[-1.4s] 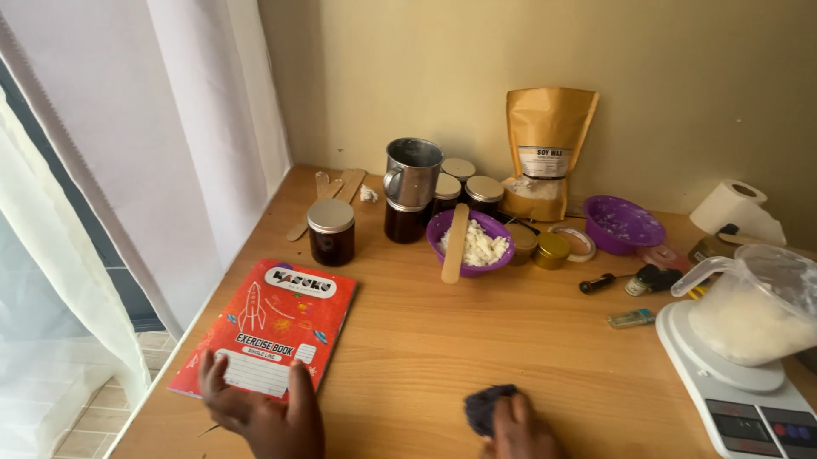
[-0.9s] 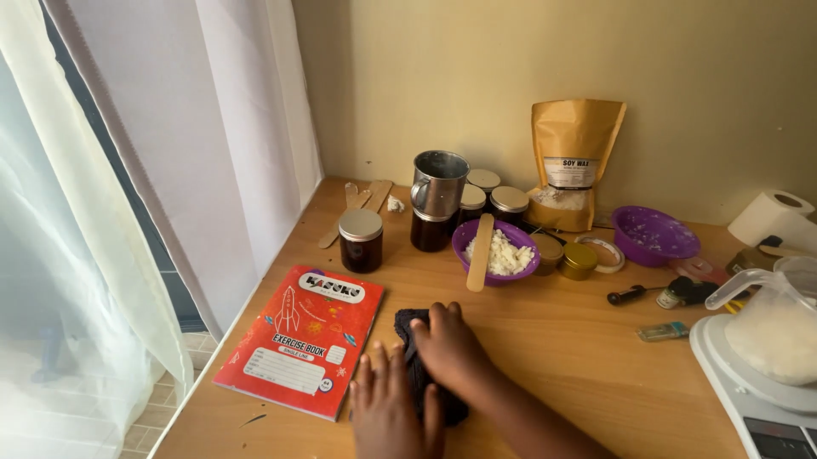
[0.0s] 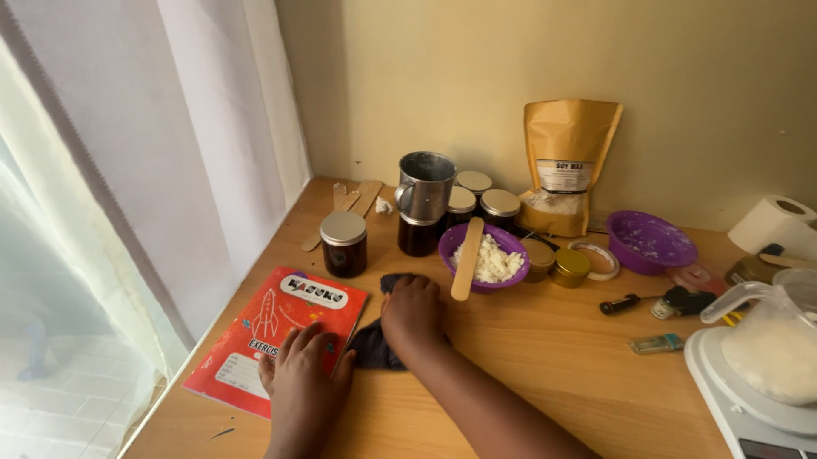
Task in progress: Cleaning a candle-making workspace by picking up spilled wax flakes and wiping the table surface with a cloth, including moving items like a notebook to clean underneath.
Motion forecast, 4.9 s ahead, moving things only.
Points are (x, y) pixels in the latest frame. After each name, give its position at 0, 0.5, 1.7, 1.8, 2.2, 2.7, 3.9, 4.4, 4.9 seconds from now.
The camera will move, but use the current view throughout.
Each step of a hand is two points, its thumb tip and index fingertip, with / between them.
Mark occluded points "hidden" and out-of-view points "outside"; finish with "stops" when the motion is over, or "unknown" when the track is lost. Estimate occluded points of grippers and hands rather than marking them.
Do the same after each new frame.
dark cloth: (380, 331) (424, 358) (584, 432) (588, 427) (578, 412) (543, 375) (543, 362) (563, 365) (543, 362)
left hand: (355, 354)/(339, 342) (315, 373)/(342, 353) (548, 354)/(545, 350) (576, 411)/(544, 386) (556, 410)/(541, 382) (552, 362)/(555, 329) (535, 357)/(539, 323) (548, 358)/(547, 335) (544, 340)/(548, 326)
right hand: (385, 295)/(408, 285) (402, 338)/(394, 319) (707, 307)/(606, 280) (665, 319)/(612, 279) (601, 305)/(563, 289) (553, 326)/(528, 320) (601, 304)/(570, 321) (631, 309)/(615, 311) (555, 354)/(523, 309)

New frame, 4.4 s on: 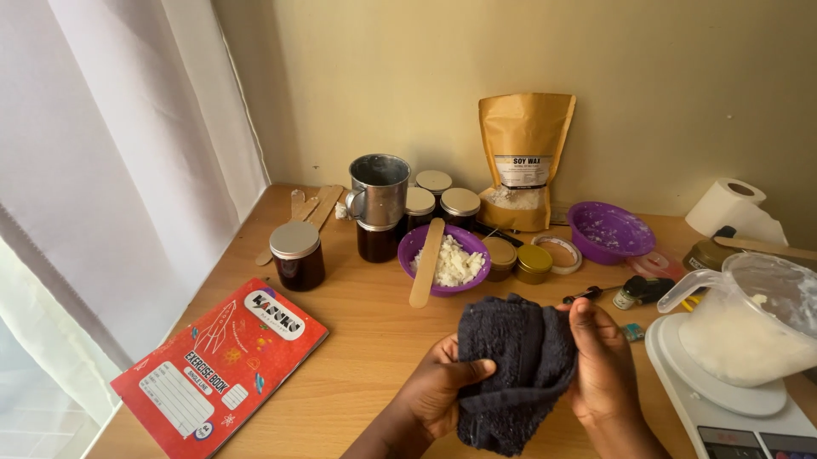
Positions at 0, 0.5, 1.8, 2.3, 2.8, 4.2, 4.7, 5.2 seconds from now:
dark cloth: (513, 370) (488, 372) (502, 353) (485, 371) (483, 384) (481, 376) (482, 390) (487, 367)
left hand: (497, 365)/(498, 339) (491, 347)/(498, 331) (454, 338)/(474, 302) (464, 340)/(499, 337) (443, 319)/(504, 323) (476, 340)/(482, 331) (492, 356)/(492, 338) (480, 345)/(482, 323)
right hand: (580, 306)/(566, 309) (498, 363)/(470, 316) (504, 340)/(504, 305) (487, 354)/(500, 312) (482, 363)/(464, 316) (537, 327)/(527, 325) (505, 344)/(499, 318) (517, 328)/(524, 291)

